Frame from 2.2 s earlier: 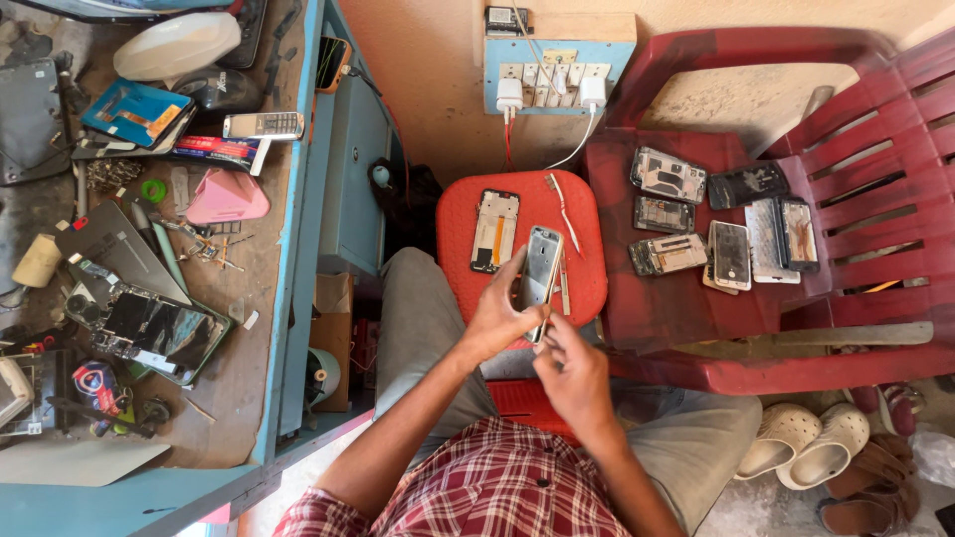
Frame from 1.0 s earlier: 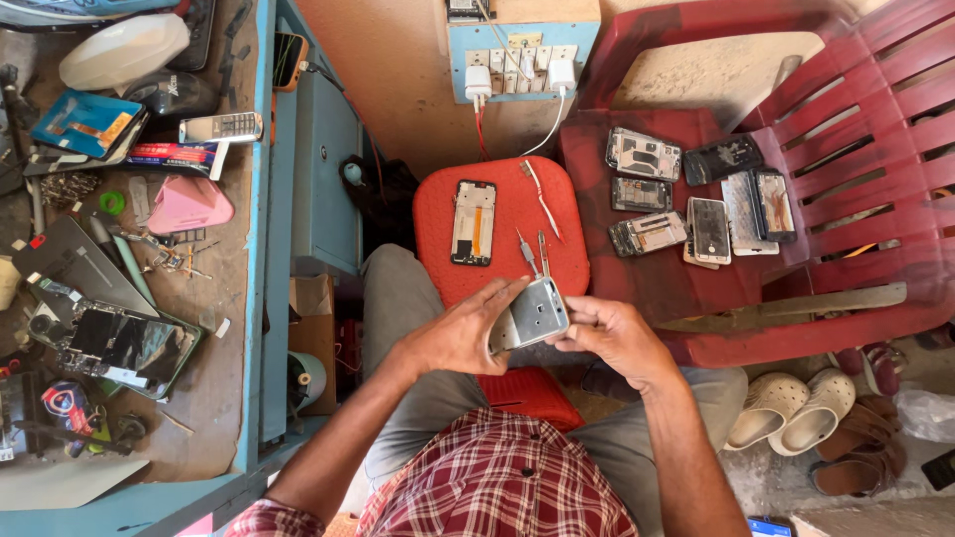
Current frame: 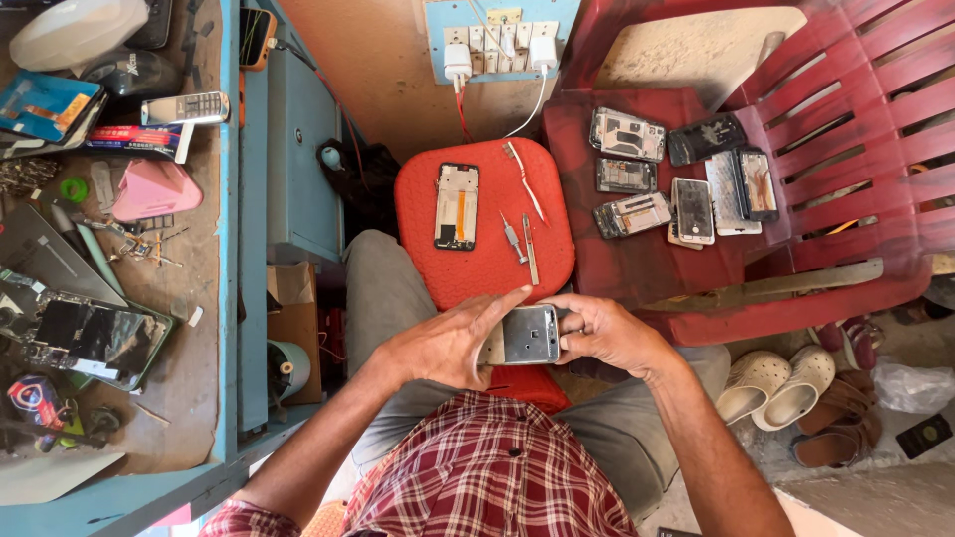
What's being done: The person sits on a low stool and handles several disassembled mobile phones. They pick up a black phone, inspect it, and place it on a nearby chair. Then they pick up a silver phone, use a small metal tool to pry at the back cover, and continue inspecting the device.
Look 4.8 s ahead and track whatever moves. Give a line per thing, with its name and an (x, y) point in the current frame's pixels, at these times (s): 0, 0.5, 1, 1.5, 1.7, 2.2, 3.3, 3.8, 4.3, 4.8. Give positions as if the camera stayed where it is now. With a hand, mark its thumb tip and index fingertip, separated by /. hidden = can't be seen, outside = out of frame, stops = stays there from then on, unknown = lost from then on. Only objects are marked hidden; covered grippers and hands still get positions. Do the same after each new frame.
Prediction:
silver phone body with gold back cover: (522, 336) (519, 317) (513, 287) (522, 286) (521, 287) (520, 295) (505, 251) (505, 256) stops
left hand: (484, 379)/(523, 281) (498, 355)/(529, 282) (476, 315)/(504, 291) (478, 298)/(488, 276) (478, 300)/(487, 277) (488, 308)/(498, 286) (507, 279)/(507, 244) (511, 291)/(502, 241) (512, 290)/(504, 243) (502, 292)/(510, 246)
right hand: (560, 342)/(537, 310) (570, 299)/(553, 282) (564, 293)/(562, 273) (571, 300)/(571, 275) (570, 304)/(570, 278) (566, 310)/(563, 287) (514, 310)/(534, 256) (515, 318)/(515, 274) (522, 319)/(529, 273) (522, 322)/(526, 277)

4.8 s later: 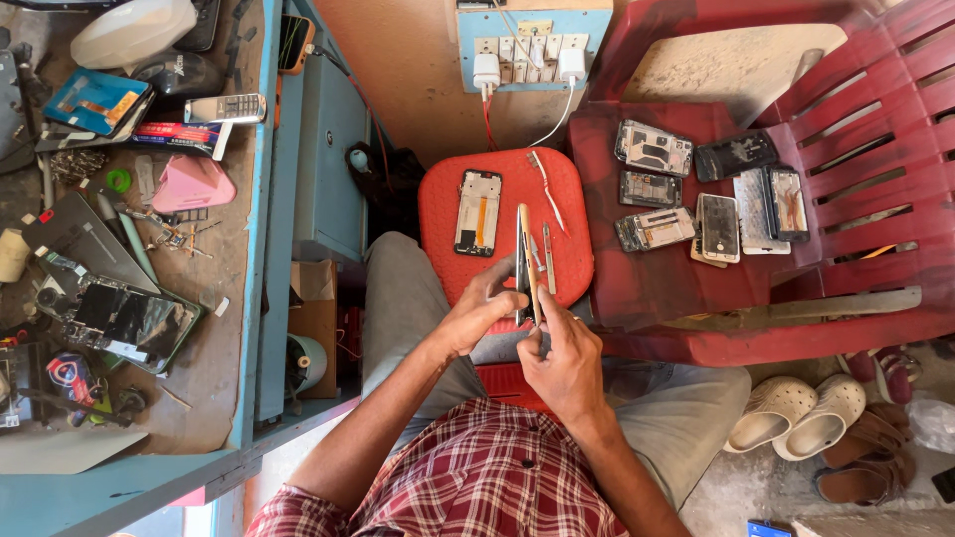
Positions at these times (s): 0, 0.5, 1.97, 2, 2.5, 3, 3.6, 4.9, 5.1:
silver phone body with gold back cover: (527, 267) (527, 264) (523, 261) (523, 261) (542, 286) (539, 310) (545, 315) (537, 336) (536, 337)
left hand: (520, 300)/(528, 255) (521, 293)/(533, 266) (537, 279)/(536, 261) (539, 279)/(537, 260) (503, 278)/(506, 251) (514, 307)/(521, 288) (516, 336)/(526, 307) (524, 342)/(530, 325) (522, 342)/(530, 325)
right hand: (539, 331)/(545, 286) (535, 325)/(544, 283) (572, 297)/(573, 275) (570, 298)/(573, 275) (597, 292)/(604, 276) (590, 310)/(589, 292) (581, 317)/(580, 298) (551, 339)/(554, 323) (549, 344)/(550, 329)

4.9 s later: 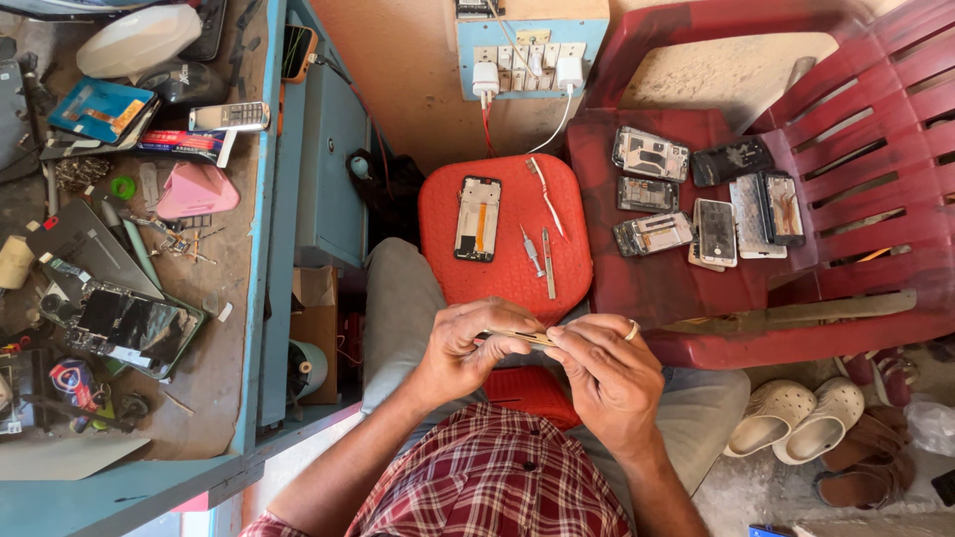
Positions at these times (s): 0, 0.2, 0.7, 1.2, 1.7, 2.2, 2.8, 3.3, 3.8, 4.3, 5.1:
silver phone body with gold back cover: (537, 340) (537, 341) (535, 347) (532, 342) (535, 344) (548, 333) (560, 323) (556, 320) (452, 306) (459, 312) (527, 310)
thin metal blade tool with red mark: (548, 263) (548, 263) (548, 263) (548, 263) (548, 263) (548, 263) (548, 263) (548, 263) (548, 263) (530, 252) (557, 300)
left hand: (524, 346)/(530, 328) (523, 346)/(531, 329) (527, 358)/(530, 334) (521, 348)/(530, 329) (524, 319)/(526, 290) (524, 309)/(537, 313) (518, 350)/(531, 339) (507, 344)/(519, 333) (412, 303)/(426, 304) (438, 320)/(442, 311) (498, 310)/(507, 307)
right hand: (552, 343)/(554, 326) (549, 348)/(551, 332) (549, 346)/(550, 330) (548, 345)/(545, 334) (563, 323)/(558, 300) (579, 306)/(573, 294) (592, 300)/(594, 294) (586, 301)/(587, 292) (566, 299)/(576, 290) (553, 289)/(566, 284) (624, 343)/(626, 338)

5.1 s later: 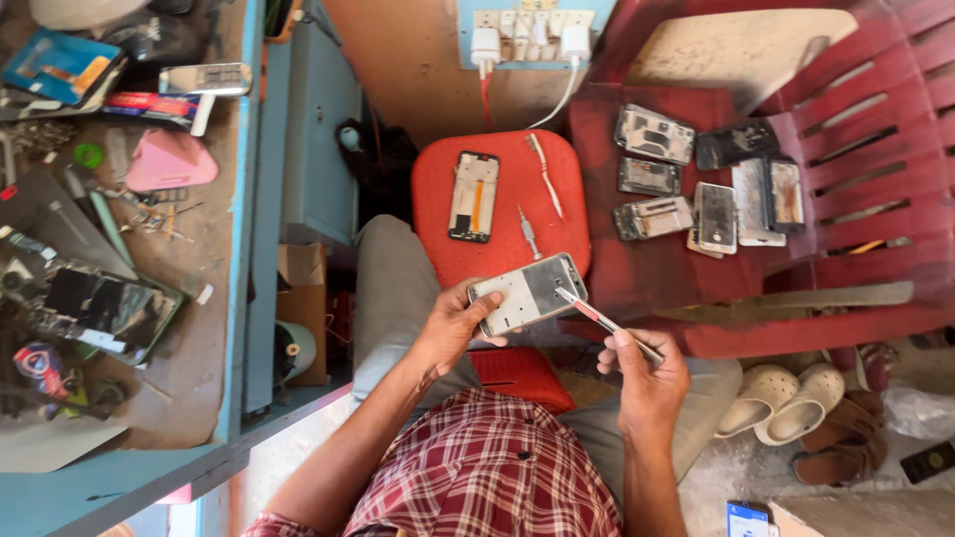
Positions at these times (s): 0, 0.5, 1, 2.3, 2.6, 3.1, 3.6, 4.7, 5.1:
silver phone body with gold back cover: (527, 295) (567, 305) (571, 306) (586, 299) (586, 302) (582, 302) (583, 303) stops
thin metal blade tool with red mark: (609, 324) (806, 377) hidden hidden hidden hidden (839, 401) hidden hidden
left hand: (496, 294)/(506, 291) (535, 301)/(542, 298) (537, 301)/(546, 297) (551, 321)/(561, 281) (545, 321)/(555, 269) (539, 317)/(556, 271) (537, 319)/(555, 274) stops
right hand: (625, 334)/(626, 329) (635, 335)/(647, 313) (624, 336)/(633, 316) (578, 346)/(581, 326) (573, 351)/(578, 331) (600, 341)/(603, 321) (659, 330)/(667, 310) (582, 350)/(587, 330) (661, 328)/(670, 309)

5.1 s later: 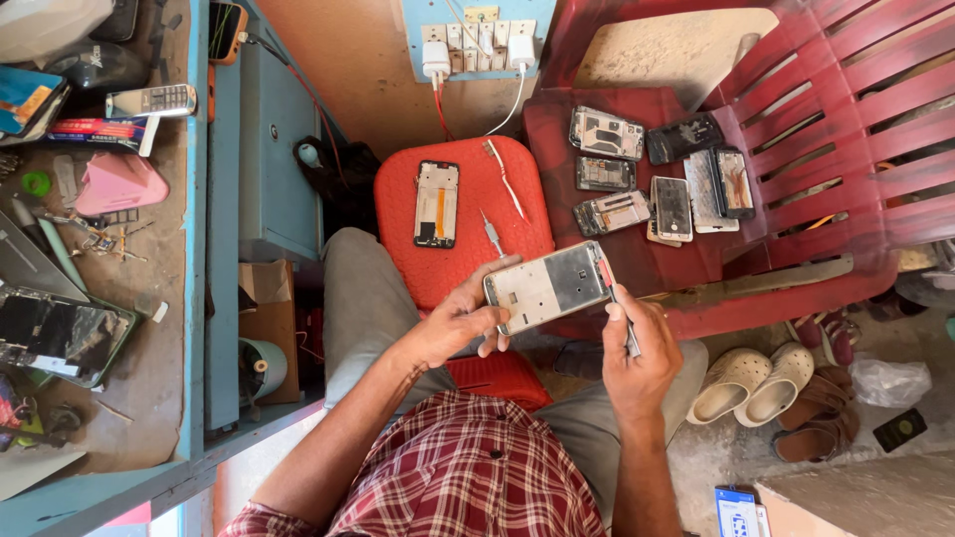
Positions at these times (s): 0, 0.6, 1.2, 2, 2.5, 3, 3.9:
silver phone body with gold back cover: (549, 286) (545, 284) (526, 323) (541, 316) stops
thin metal blade tool with red mark: (618, 304) (519, 338) (587, 309) (572, 318) (559, 320) (565, 315) (554, 313)
left hand: (502, 315)/(515, 261) (504, 308)/(514, 261) (528, 273)/(535, 278) (522, 267)/(547, 251) (490, 254)/(551, 247) (489, 252)/(552, 239) (503, 254)/(552, 234)
right hand: (615, 307)/(621, 287) (518, 340)/(517, 319) (587, 319)/(592, 302) (568, 325)/(577, 298) (557, 323)/(562, 301) (557, 319)/(561, 297) (547, 321)/(555, 298)

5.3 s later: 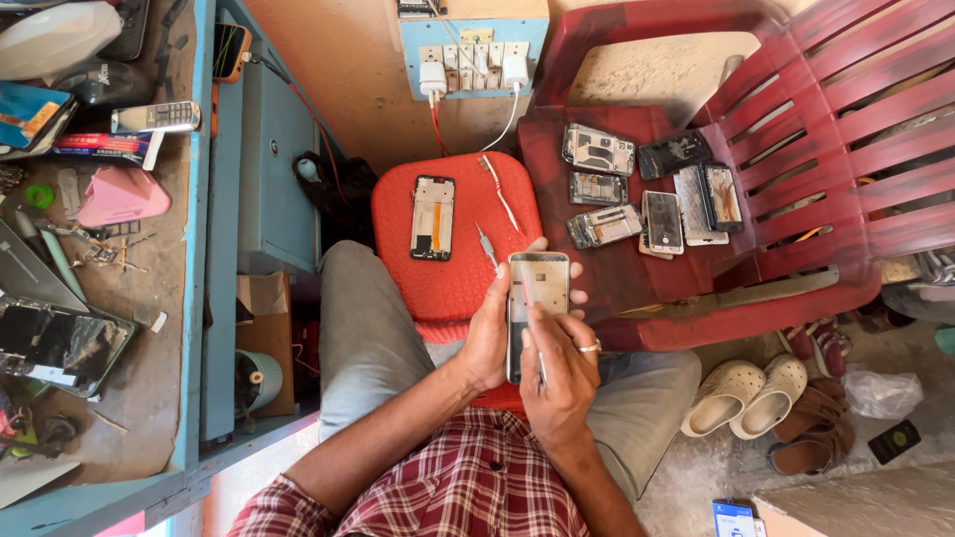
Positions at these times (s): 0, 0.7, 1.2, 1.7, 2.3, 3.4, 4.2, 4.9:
silver phone body with gold back cover: (537, 318) (535, 317) (520, 322) stops
thin metal blade tool with red mark: (533, 325) (552, 320) (565, 323) (551, 336) (528, 372) (545, 350) (580, 325) (506, 384)
left hand: (500, 264)/(545, 242) (508, 258)/(553, 243) (510, 256)/(562, 261) (510, 260)/(558, 261) (512, 257)/(559, 253) (519, 270)/(566, 274) stops
right hand: (529, 331)/(537, 308) (546, 326)/(552, 302) (560, 331)/(560, 304) (549, 347)/(546, 322) (521, 386)/(517, 363) (549, 355)/(545, 338) (574, 328)/(574, 307) (509, 393)/(499, 374)

